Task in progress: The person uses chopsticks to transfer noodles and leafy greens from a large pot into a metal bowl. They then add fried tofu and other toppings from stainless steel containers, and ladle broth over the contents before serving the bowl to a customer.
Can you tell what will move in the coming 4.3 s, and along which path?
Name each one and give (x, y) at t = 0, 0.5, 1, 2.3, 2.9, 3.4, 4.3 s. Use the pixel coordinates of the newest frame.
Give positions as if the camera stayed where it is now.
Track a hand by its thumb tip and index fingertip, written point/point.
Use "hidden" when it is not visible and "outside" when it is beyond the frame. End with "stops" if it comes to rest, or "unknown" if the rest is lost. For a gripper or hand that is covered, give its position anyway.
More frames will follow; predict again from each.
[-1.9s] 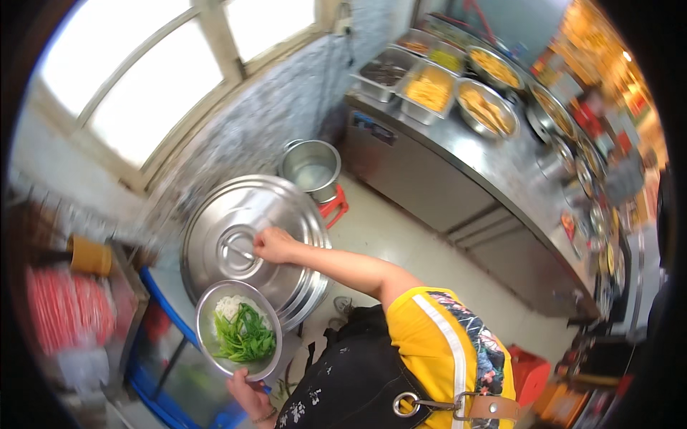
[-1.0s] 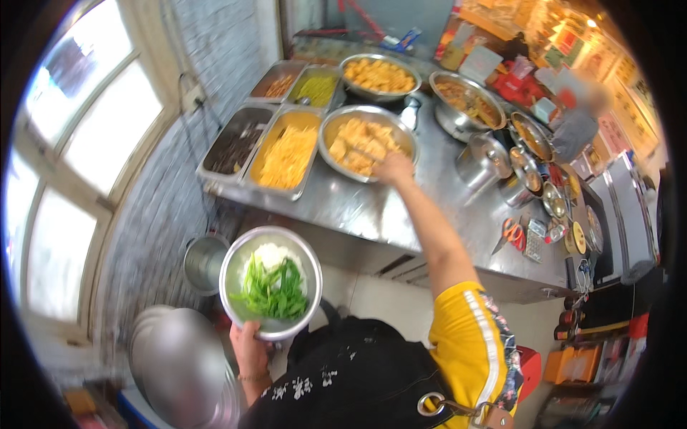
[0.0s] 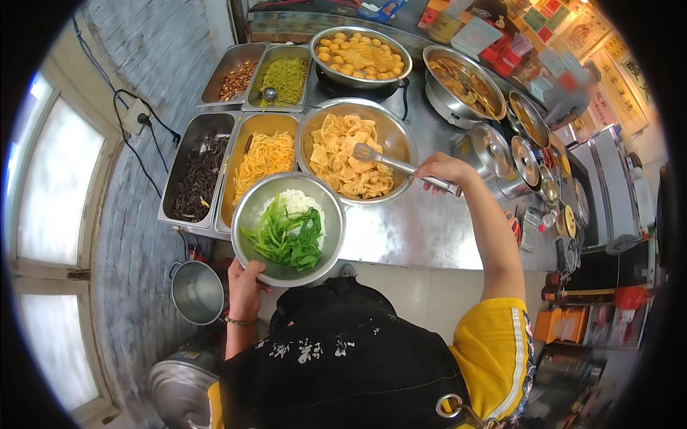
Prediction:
metal bowl of noodles and greens: (289, 228) (303, 215) (311, 190) (316, 184) (296, 185) (295, 190) (251, 201)
metal tongs: (406, 167) (403, 168) (422, 152) (414, 159) (410, 167) (416, 169) (363, 152)
left hand: (261, 263)/(263, 253) (280, 250)/(281, 240) (287, 221)/(288, 214) (293, 213)/(293, 207) (277, 220)/(276, 211) (276, 223)/(274, 213) (239, 242)/(236, 234)
right hand: (418, 174)/(422, 179) (418, 178)/(412, 174) (447, 173)/(435, 160) (447, 183)/(434, 163) (435, 185)/(428, 173) (435, 182)/(426, 172) (401, 176)/(391, 158)

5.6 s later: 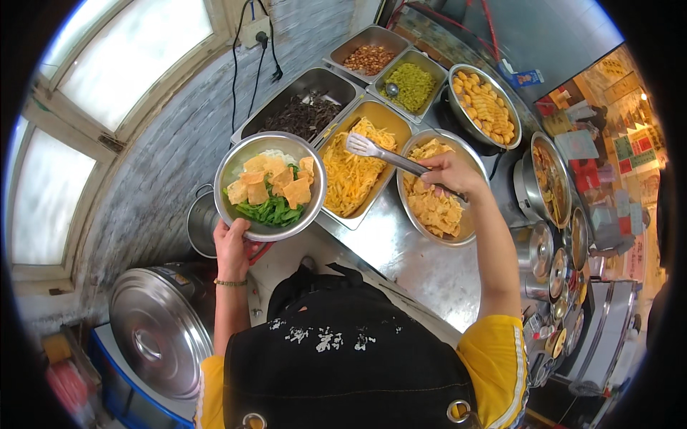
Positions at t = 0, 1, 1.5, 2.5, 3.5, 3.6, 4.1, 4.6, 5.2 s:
metal bowl of noodles and greens: (270, 186) (303, 177) (287, 178) (225, 184) (293, 155) (323, 155) (372, 165) (328, 133) (319, 116)
metal tongs: (401, 163) (406, 168) (368, 173) (325, 141) (368, 160) (385, 170) (447, 199) (436, 216) (436, 216)
left hand: (246, 219)/(247, 212) (275, 206)/(276, 196) (260, 209)/(260, 202) (206, 220)/(207, 212) (265, 187)/(265, 178) (291, 185)/(292, 177) (338, 188)/(339, 183) (291, 158)/(292, 155) (285, 137)/(287, 133)
right hand: (426, 180)/(416, 168) (448, 202)/(441, 174) (410, 188)/(400, 166) (344, 133)/(340, 124) (409, 186)/(404, 150) (439, 204)/(439, 168) (480, 237)/(489, 213) (435, 151)/(446, 143) (411, 105)/(412, 100)

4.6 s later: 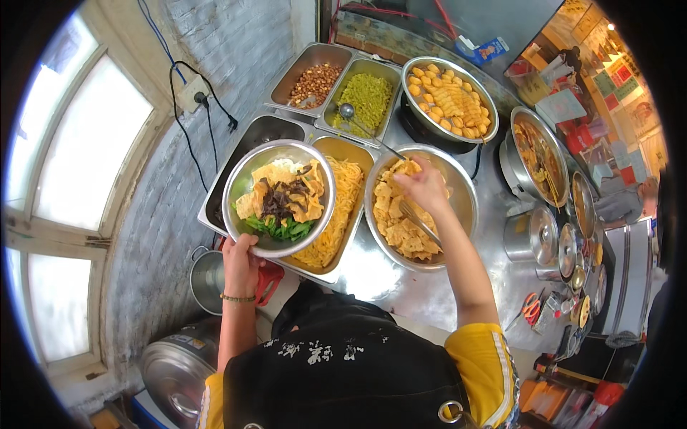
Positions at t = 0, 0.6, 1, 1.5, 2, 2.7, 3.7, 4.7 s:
metal bowl of noodles and greens: (279, 198) (263, 175) (273, 164) (289, 143) (254, 146) (269, 129) (352, 200) (575, 348)
small metal ladle: (371, 133) (360, 115) (361, 138) (399, 111) (322, 101) (352, 80) (380, 132) hidden
left hand: (251, 236)/(251, 232) (240, 213)/(242, 207) (249, 199)/(252, 192) (265, 171)/(267, 166) (236, 180)/(237, 175) (250, 158)/(251, 154) (295, 212)/(298, 208) (568, 346)/(568, 343)
right hand: (400, 176)/(412, 160) (363, 131)/(363, 125) (372, 136)/(371, 137) (422, 113)/(413, 114) (322, 106)/(323, 104) (375, 73)/(369, 77) (424, 265)/(424, 258) (493, 412)/(490, 410)

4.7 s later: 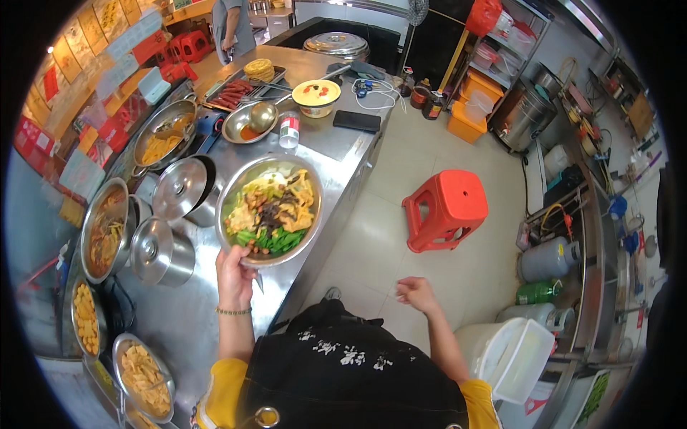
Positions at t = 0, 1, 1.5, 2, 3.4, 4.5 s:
metal bowl of noodles and greens: (269, 209) (352, 55) (319, 56) (302, 59) stops
large steel pot lid: (336, 44) (336, 44) (336, 44) (336, 44) (338, 30) (335, 16)
left hand: (246, 246)/(248, 239) (344, 69)/(344, 71) (321, 66)/(319, 68) (306, 69)/(307, 70) (376, 48)/(374, 51) (389, 60)/(386, 65)
right hand: (401, 288)/(400, 287) (487, 141)/(485, 144) (471, 113)/(472, 120) (428, 85)/(429, 88) (339, 35)/(332, 34) (334, 35)/(328, 37)

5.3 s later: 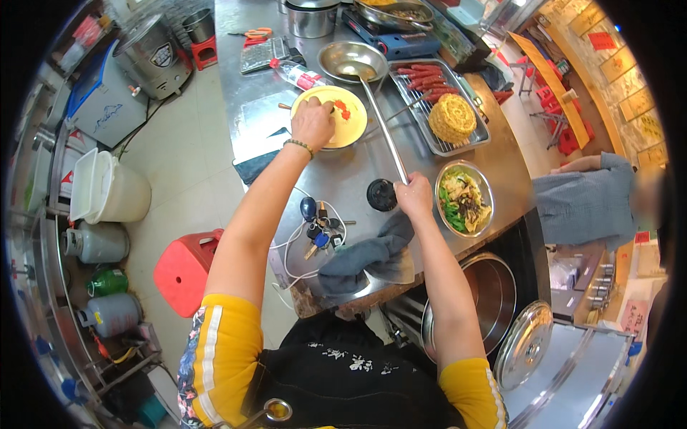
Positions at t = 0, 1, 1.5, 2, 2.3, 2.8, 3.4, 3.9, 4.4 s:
long-handled steel ladle: (381, 122) (390, 160) (389, 159) (392, 163) (389, 164) (385, 172) (388, 168) (398, 178) (402, 187)
yellow enamel lid with red pattern: (331, 116) (305, 189) (311, 191) stops
left hand: (328, 116)/(329, 106) (305, 186)/(303, 180) (315, 141)/(318, 145) (314, 141)/(315, 143) (314, 141)/(316, 145) (314, 141)/(315, 145) (315, 141)/(317, 143) (315, 140)/(318, 142) (315, 142)/(316, 147)
right hand: (400, 185)/(407, 183) (456, 226)/(458, 211) (457, 215)/(459, 215) (454, 219)/(452, 224) (449, 224)/(447, 208) (436, 245)/(440, 224) (450, 231)/(447, 225) (449, 229)/(439, 232) (437, 239)/(427, 238)

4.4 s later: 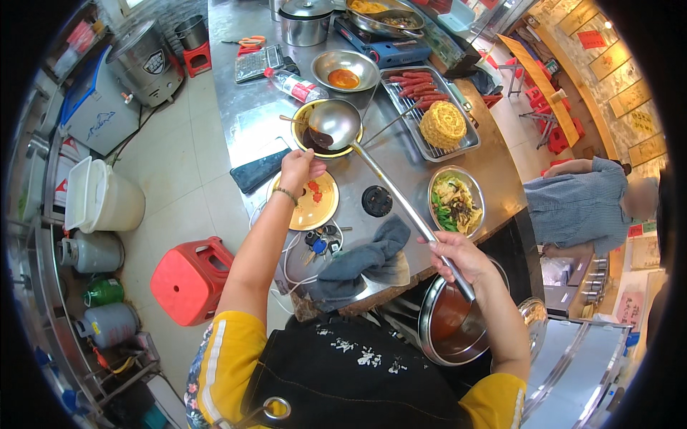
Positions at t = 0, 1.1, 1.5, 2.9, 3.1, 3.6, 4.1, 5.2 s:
metal bowl of noodles and greens: (456, 202) (456, 202) (456, 202) (490, 208) stops
long-handled steel ladle: (397, 195) (475, 272) (476, 274) (465, 351) (463, 340) (464, 345) (492, 358) (526, 282)
yellow enamel lid with red pattern: (308, 198) (313, 174) (327, 131) stops
left hand: (312, 151)/(313, 156) (308, 172)/(303, 166) (324, 122)/(321, 117) (461, 209)/(459, 208) (448, 228)/(445, 225) (404, 250)/(399, 246) stops
right hand: (431, 244)/(422, 242) (463, 348)/(481, 324) (454, 356)/(472, 333) (451, 372)/(459, 361) (449, 356)/(453, 350) (456, 374)/(457, 362) (483, 397)/(486, 380) (511, 327)/(522, 305)

